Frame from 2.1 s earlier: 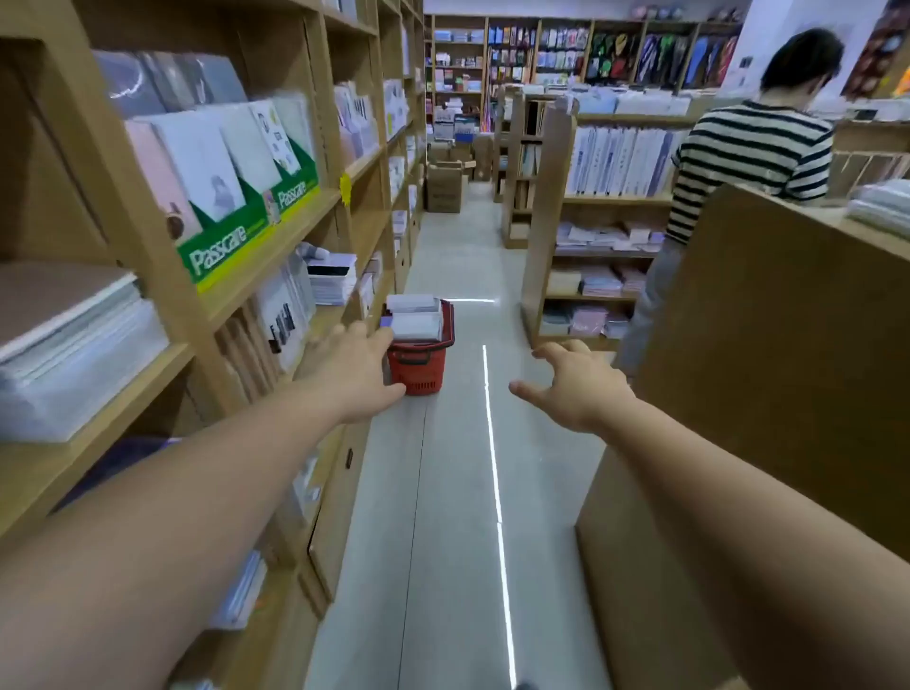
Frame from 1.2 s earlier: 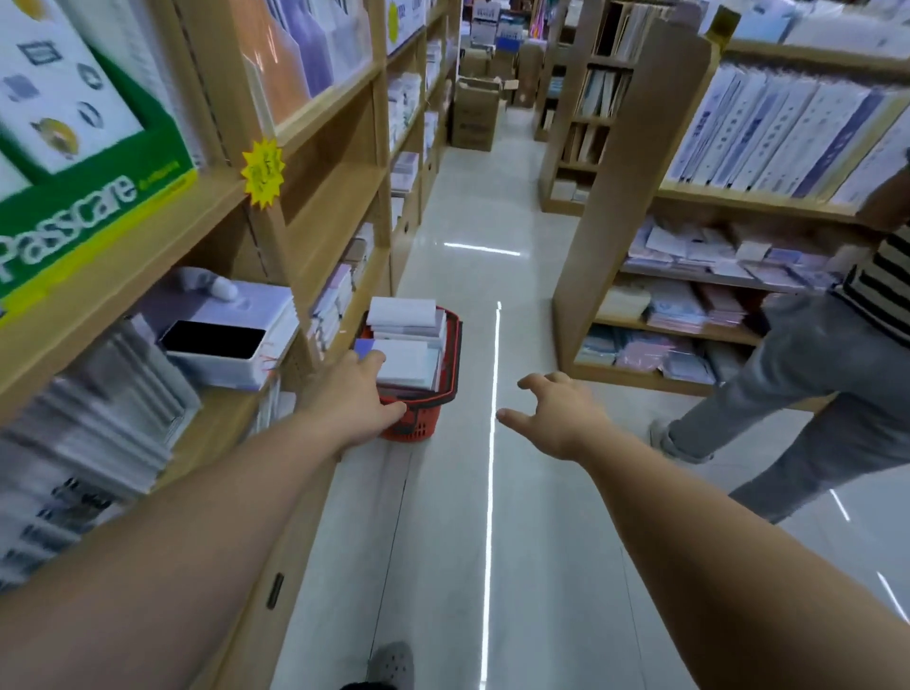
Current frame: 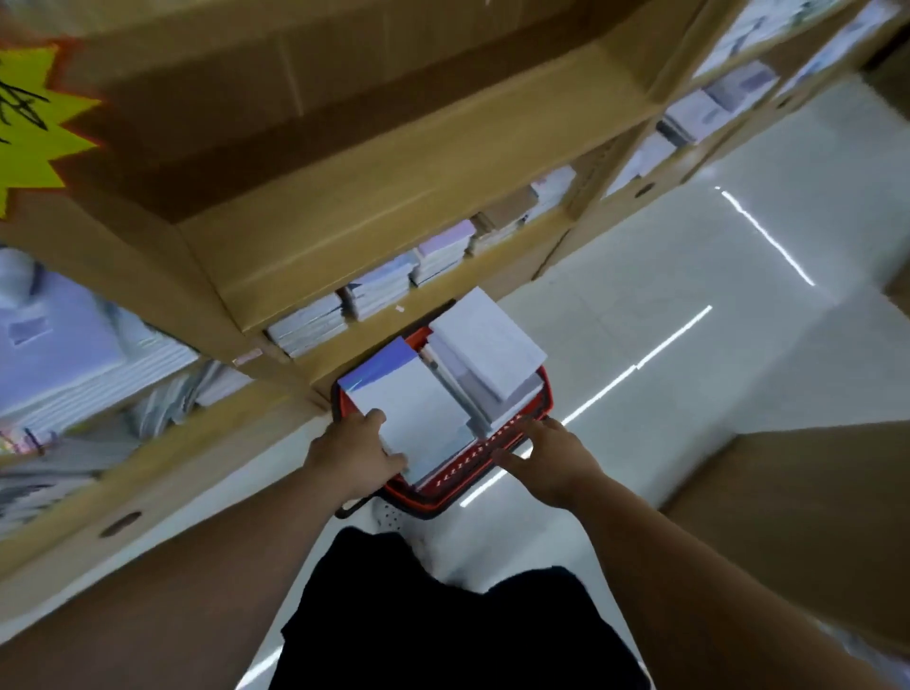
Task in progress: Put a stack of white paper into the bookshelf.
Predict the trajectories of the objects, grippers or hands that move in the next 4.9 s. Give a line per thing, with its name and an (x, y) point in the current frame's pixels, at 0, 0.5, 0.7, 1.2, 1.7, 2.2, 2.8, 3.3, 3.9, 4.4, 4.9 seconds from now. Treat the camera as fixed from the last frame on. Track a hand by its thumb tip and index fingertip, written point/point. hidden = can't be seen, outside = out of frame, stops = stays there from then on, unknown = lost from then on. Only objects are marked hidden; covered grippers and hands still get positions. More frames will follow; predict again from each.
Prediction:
left hand: (411, 458)/(385, 422) (413, 417)/(375, 419) (432, 406)/(392, 410) (440, 430)/(397, 408) (481, 387)/(465, 368) (475, 374)/(459, 393) (488, 375)/(447, 359) (485, 384)/(450, 366) (491, 390)/(455, 366) (490, 382)/(454, 363) (493, 384)/(457, 358)
right hand: (492, 452)/(509, 432) (473, 395)/(475, 377) (456, 392)/(455, 374) (444, 379)/(441, 350) (476, 353)/(468, 329) (491, 372)/(505, 327) (492, 375)/(501, 329) (498, 381)/(503, 328) (500, 379)/(503, 335) (498, 376)/(500, 346) (505, 375)/(506, 353)

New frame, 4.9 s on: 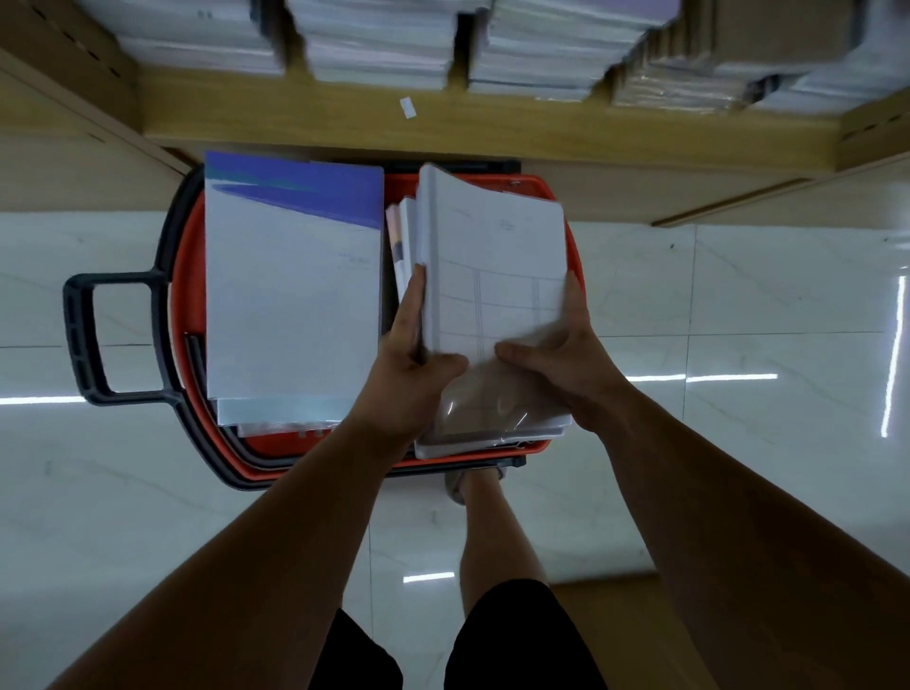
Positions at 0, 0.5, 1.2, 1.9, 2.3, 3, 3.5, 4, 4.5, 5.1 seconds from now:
stack of white grid-cover notebooks: (493, 313) (622, 252) hidden hidden hidden hidden hidden hidden hidden hidden
left hand: (461, 365)/(430, 272) (398, 416)/(314, 70) unknown
right hand: (499, 355)/(530, 317) (564, 405)/(709, 150) unknown

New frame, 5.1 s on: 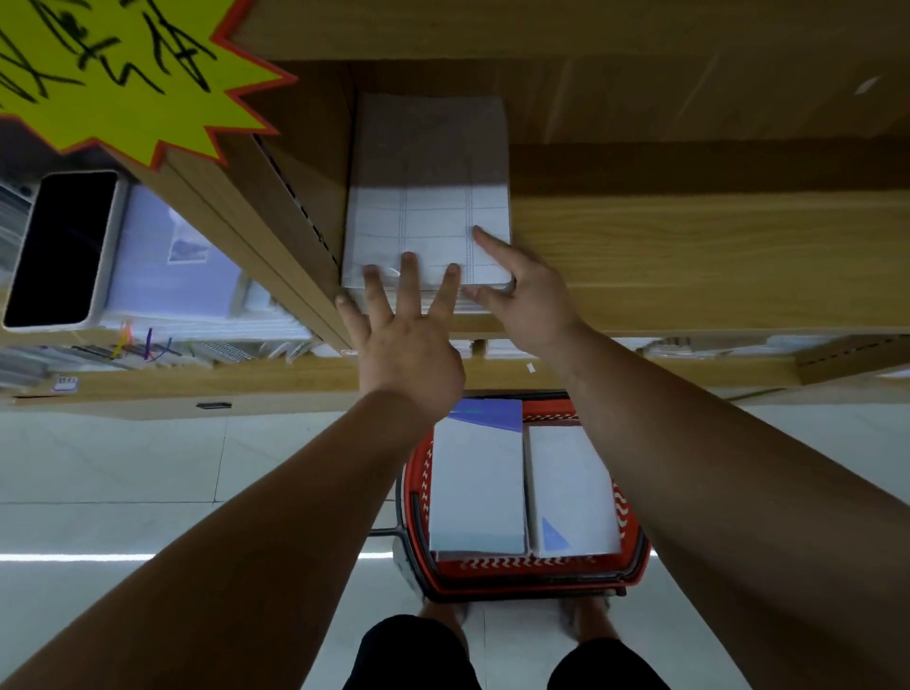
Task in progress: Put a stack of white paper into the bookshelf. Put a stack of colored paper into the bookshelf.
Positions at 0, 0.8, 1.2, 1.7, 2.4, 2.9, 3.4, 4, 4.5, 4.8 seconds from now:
stack of colored notebooks with purple-striped cover: (478, 477) (478, 477) (480, 474) (481, 475) (485, 477) (615, 492) (820, 485) (727, 385) (811, 345) (894, 362)
left hand: (446, 339)/(449, 252) (517, 481)/(493, 443) (478, 483)/(433, 437) (471, 501)/(448, 458) (468, 505)/(444, 449) (569, 546)/(535, 445) (757, 546)/(652, 400) (517, 339)/(643, 418) (643, 338)/(745, 373) (674, 379)/(751, 422)
right hand: (463, 289)/(474, 224) (547, 470)/(554, 435) (502, 477)/(518, 446) (508, 491)/(522, 457) (504, 485)/(521, 448) (641, 524)/(645, 461) (862, 507)/(824, 440) (817, 428)/(758, 397) (867, 389)/(835, 341) outside

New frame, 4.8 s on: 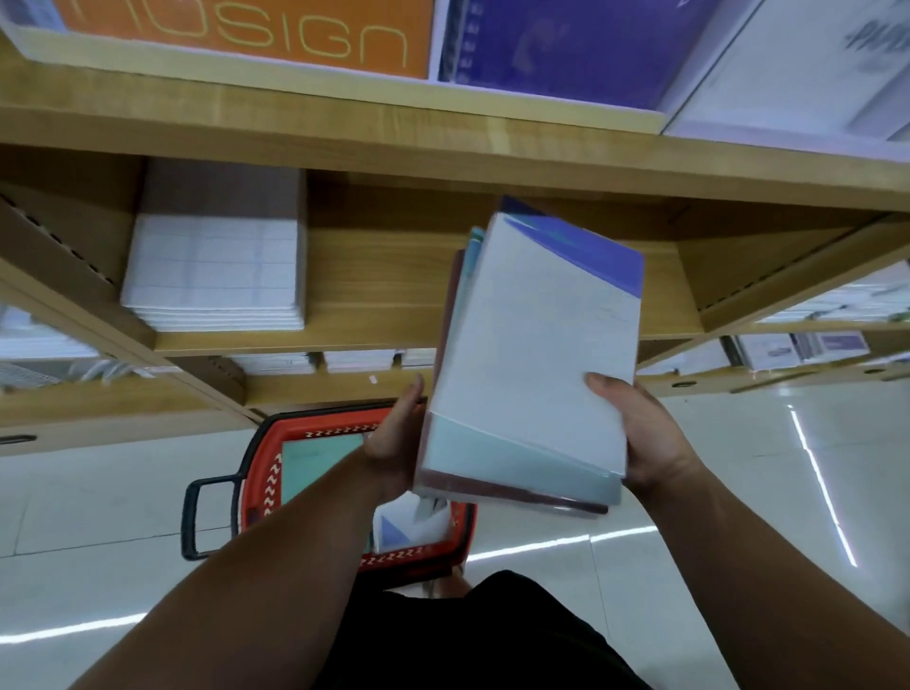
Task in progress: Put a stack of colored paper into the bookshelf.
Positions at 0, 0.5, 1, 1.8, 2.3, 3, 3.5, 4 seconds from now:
stack of colored notebooks with purple-striped cover: (537, 359) (678, 409) (552, 355) (309, 276) (245, 246) (238, 232) (213, 221) (212, 212)
left hand: (417, 379)/(470, 407) (538, 359)/(585, 384) (493, 380)/(499, 333) (237, 260)/(211, 212) (188, 344)/(155, 348) (184, 301)/(205, 317) (165, 316)/(182, 311) (182, 308)/(175, 283)
right hand: (574, 384)/(565, 359) (727, 453)/(711, 412) (606, 365)/(586, 347) (339, 248)/(353, 239) (269, 212)/(304, 216) (291, 258)/(297, 218) (243, 189)/(258, 214) (260, 214)/(280, 228)

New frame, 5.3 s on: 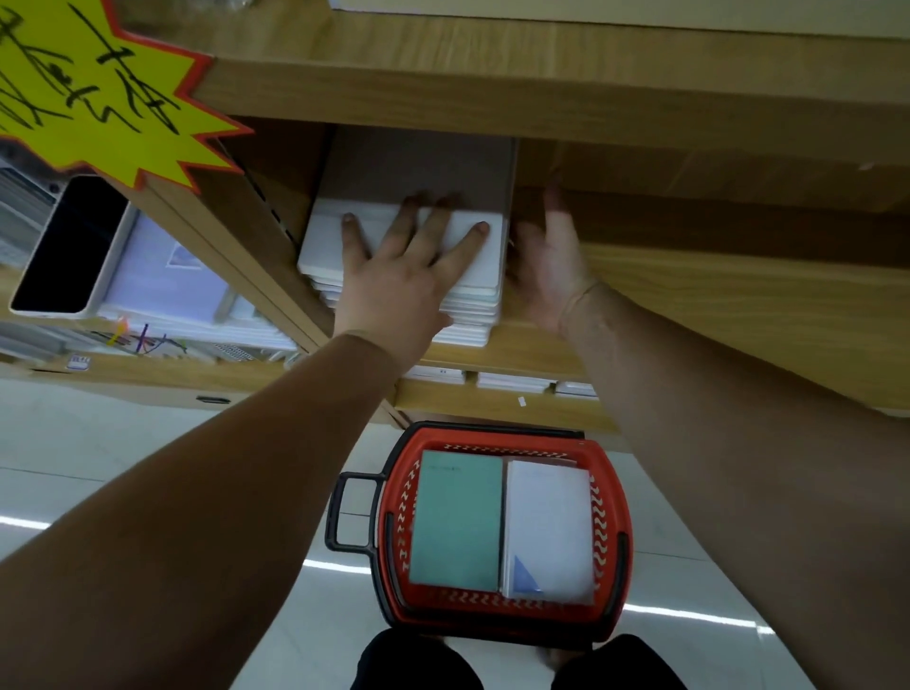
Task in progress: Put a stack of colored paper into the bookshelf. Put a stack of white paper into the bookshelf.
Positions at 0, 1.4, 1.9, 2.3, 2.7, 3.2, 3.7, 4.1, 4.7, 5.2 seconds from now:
stack of colored notebooks with purple-striped cover: (412, 213) (391, 235) stops
stack of white notebooks with blue triangle: (547, 531) (547, 531) (547, 531) (548, 542) (553, 545) (553, 544) (551, 544) (550, 545) (549, 549) (562, 563)
left hand: (453, 310)/(477, 214) (462, 547)/(446, 492) (526, 552)/(512, 510) (540, 547)/(520, 499) (547, 544)/(518, 495) (542, 533)/(514, 487) (537, 537)/(527, 510) (536, 535)/(522, 500) (538, 547)/(525, 498) (548, 560)/(540, 509)
right hand: (550, 178)/(485, 208) (526, 500)/(533, 489) (557, 528)/(574, 511) (554, 526)/(587, 501) (557, 522)/(579, 497) (560, 515)/(579, 494) (557, 517)/(573, 493) (554, 516)/(570, 495) (549, 516)/(553, 502) (573, 526)/(560, 510)

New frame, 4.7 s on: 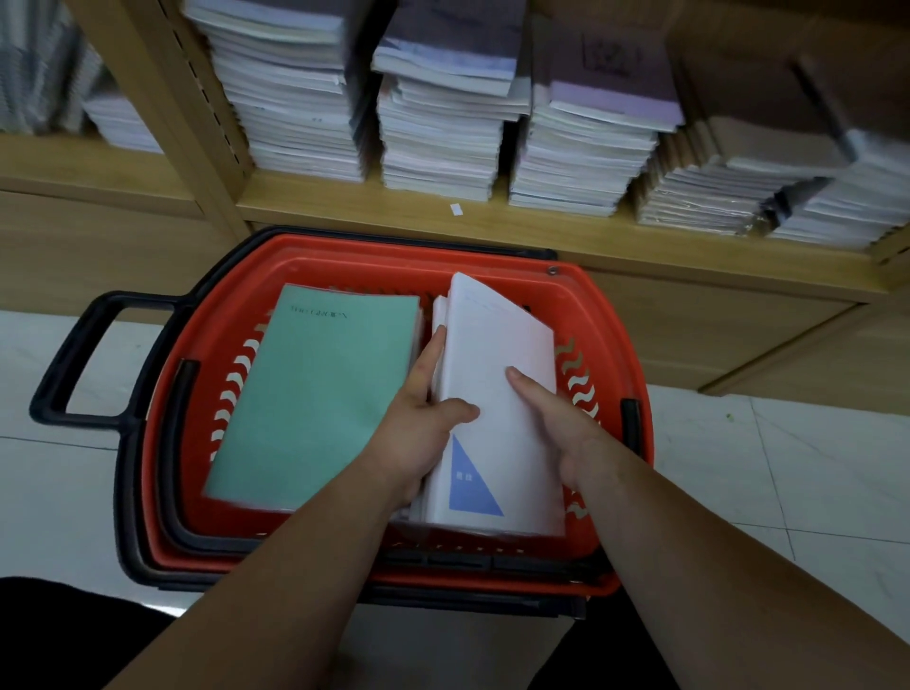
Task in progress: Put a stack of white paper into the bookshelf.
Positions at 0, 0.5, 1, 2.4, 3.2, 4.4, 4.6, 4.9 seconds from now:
stack of white notebooks with blue triangle: (496, 408) (520, 373) outside outside outside outside outside outside
left hand: (476, 410)/(454, 324) (491, 378)/(474, 266) outside outside outside outside outside outside
right hand: (499, 367)/(508, 376) (543, 331)/(519, 346) outside/(658, 71) outside outside outside outside outside

